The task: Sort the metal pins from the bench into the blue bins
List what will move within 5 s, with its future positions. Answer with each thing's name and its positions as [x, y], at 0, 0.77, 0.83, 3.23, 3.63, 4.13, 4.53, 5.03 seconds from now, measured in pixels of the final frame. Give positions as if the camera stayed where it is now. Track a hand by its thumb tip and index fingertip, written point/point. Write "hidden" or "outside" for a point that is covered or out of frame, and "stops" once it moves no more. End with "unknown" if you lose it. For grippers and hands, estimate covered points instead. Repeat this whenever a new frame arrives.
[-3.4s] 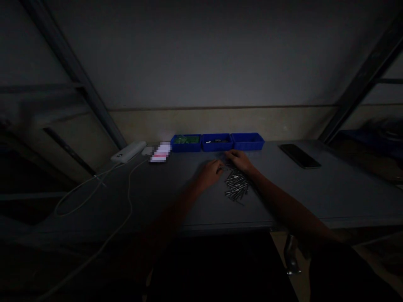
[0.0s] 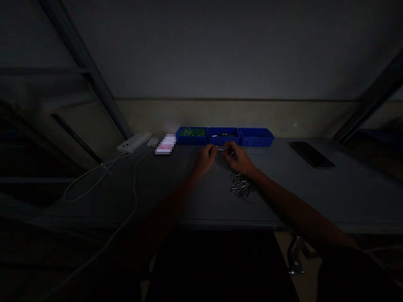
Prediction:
thin metal pin: hidden hidden hidden hidden [227, 164] [227, 163] [224, 156] [226, 153]
left hand: [217, 147]/[218, 153] [223, 153]/[222, 150] [222, 152]/[222, 150] [230, 168]/[231, 163] [226, 165]/[226, 167] [225, 165]/[226, 166] [218, 156]/[219, 160] [221, 154]/[223, 155]
right hand: [222, 154]/[223, 149] [227, 144]/[228, 155] [227, 145]/[228, 155] [238, 154]/[234, 153] [231, 158]/[228, 158] [231, 164]/[227, 166] [230, 158]/[228, 160] [230, 153]/[230, 159]

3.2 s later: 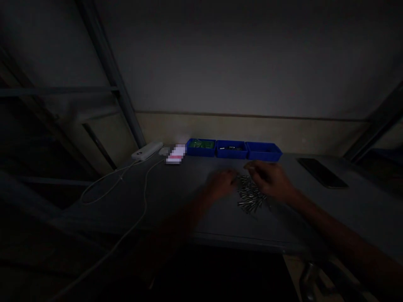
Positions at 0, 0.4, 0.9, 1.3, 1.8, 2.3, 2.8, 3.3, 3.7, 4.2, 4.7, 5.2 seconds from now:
thin metal pin: hidden [234, 177] [235, 176] [231, 169] [234, 166] [234, 164] [260, 150] hidden hidden hidden hidden hidden
thin metal pin: hidden hidden hidden hidden hidden hidden [235, 180] [231, 170] [234, 169] [232, 167] [235, 165] hidden
left hand: [237, 181]/[238, 176] [233, 178]/[233, 180] [232, 178]/[233, 179] [226, 169]/[226, 173] [229, 167]/[231, 168] [228, 163]/[229, 171] [231, 182]/[230, 185] [227, 172]/[226, 176] [230, 171]/[230, 171] [228, 168]/[229, 170] [231, 167]/[231, 171] [234, 180]/[234, 182]
right hand: [246, 168]/[243, 166] [239, 171]/[235, 171] [238, 177]/[234, 179] [237, 171]/[236, 173] [238, 167]/[238, 172] [237, 167]/[237, 171] [258, 149]/[259, 148] [238, 173]/[236, 173] [239, 170]/[238, 171] [236, 170]/[235, 169] [238, 167]/[238, 171] [256, 154]/[263, 152]

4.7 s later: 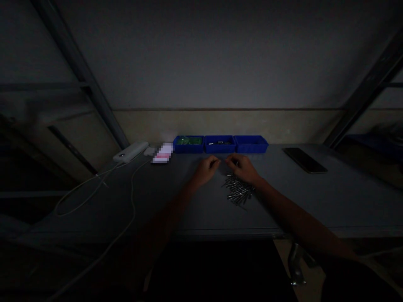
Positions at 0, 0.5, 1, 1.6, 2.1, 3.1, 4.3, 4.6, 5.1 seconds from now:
thin metal pin: hidden hidden [224, 173] [224, 163] [224, 161] hidden hidden hidden hidden
thin metal pin: hidden hidden hidden hidden hidden [228, 174] [221, 163] stops
left hand: [219, 161]/[219, 165] [223, 174]/[223, 176] [221, 175]/[222, 176] [219, 163]/[220, 165] [220, 163]/[220, 163] [228, 177]/[227, 176] [218, 162]/[217, 168] [218, 161]/[218, 166] [219, 162]/[219, 163]
right hand: [225, 161]/[226, 165] [243, 147]/[250, 144] [230, 166]/[229, 165] [228, 164]/[226, 163] [228, 160]/[229, 164] [247, 140]/[254, 141] [227, 164]/[225, 164] [226, 163]/[225, 163] [225, 161]/[224, 159]

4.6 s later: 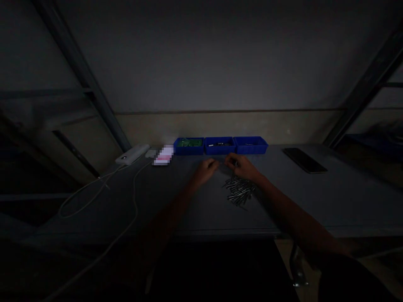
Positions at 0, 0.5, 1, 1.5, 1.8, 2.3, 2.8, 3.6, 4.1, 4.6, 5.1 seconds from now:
thin metal pin: [222, 161] [222, 162] [222, 160] [222, 161] [223, 162] [222, 161] [222, 162] [233, 151] hidden hidden hidden
thin metal pin: hidden hidden hidden hidden hidden hidden hidden hidden [224, 170] [221, 164] [221, 160]
left hand: [218, 162]/[218, 168] [219, 163]/[220, 165] [218, 161]/[218, 163] [217, 161]/[217, 163] [218, 163]/[218, 164] [217, 163]/[218, 165] [217, 161]/[218, 168] [223, 170]/[223, 170] [221, 170]/[222, 173] [218, 165]/[220, 167] [217, 162]/[217, 166]
right hand: [226, 164]/[225, 164] [225, 162]/[224, 161] [226, 161]/[226, 163] [228, 160]/[227, 162] [228, 160]/[228, 162] [227, 161]/[227, 162] [226, 162]/[225, 163] [234, 150]/[233, 152] [233, 155]/[234, 153] [225, 166]/[224, 165] [225, 162]/[226, 166]

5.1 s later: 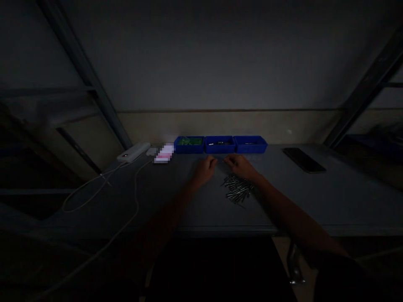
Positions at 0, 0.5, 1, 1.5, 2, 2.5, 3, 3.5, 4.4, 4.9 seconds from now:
thin metal pin: hidden hidden hidden hidden hidden [222, 163] [222, 162] [221, 160] [235, 151] hidden
left hand: [216, 160]/[216, 164] [214, 159]/[213, 166] [216, 160]/[216, 162] [219, 163]/[221, 161] [224, 176]/[226, 176] [217, 163]/[217, 167] [218, 161]/[218, 166] [216, 160]/[217, 163] [223, 167]/[221, 172] [224, 178]/[222, 179]
right hand: [224, 160]/[225, 164] [223, 163]/[223, 165] [224, 159]/[225, 161] [229, 155]/[228, 156] [244, 141]/[250, 133] [226, 166]/[225, 167] [227, 164]/[226, 165] [226, 163]/[225, 161] [232, 153]/[232, 155] [239, 153]/[243, 148]

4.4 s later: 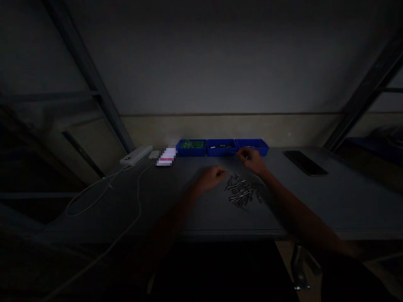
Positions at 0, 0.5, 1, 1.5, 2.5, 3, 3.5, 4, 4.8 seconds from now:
thin metal pin: hidden [228, 176] [223, 177] [223, 176] [224, 169] [225, 165] [248, 142] hidden hidden
thin metal pin: hidden hidden hidden hidden hidden hidden [225, 175] [223, 173] [222, 166]
left hand: [226, 169]/[223, 174] [227, 180]/[224, 182] [219, 180]/[219, 182] [220, 183]/[223, 181] [221, 169]/[220, 171] [221, 169]/[220, 172] [227, 178]/[223, 176] [221, 175]/[221, 176] [217, 169]/[218, 172]
right hand: [235, 156]/[235, 158] [241, 155]/[245, 150] [226, 173]/[226, 172] [225, 176]/[225, 176] [227, 172]/[226, 172] [227, 167]/[227, 167] [246, 142]/[246, 144] [227, 165]/[225, 164] [230, 171]/[226, 171]

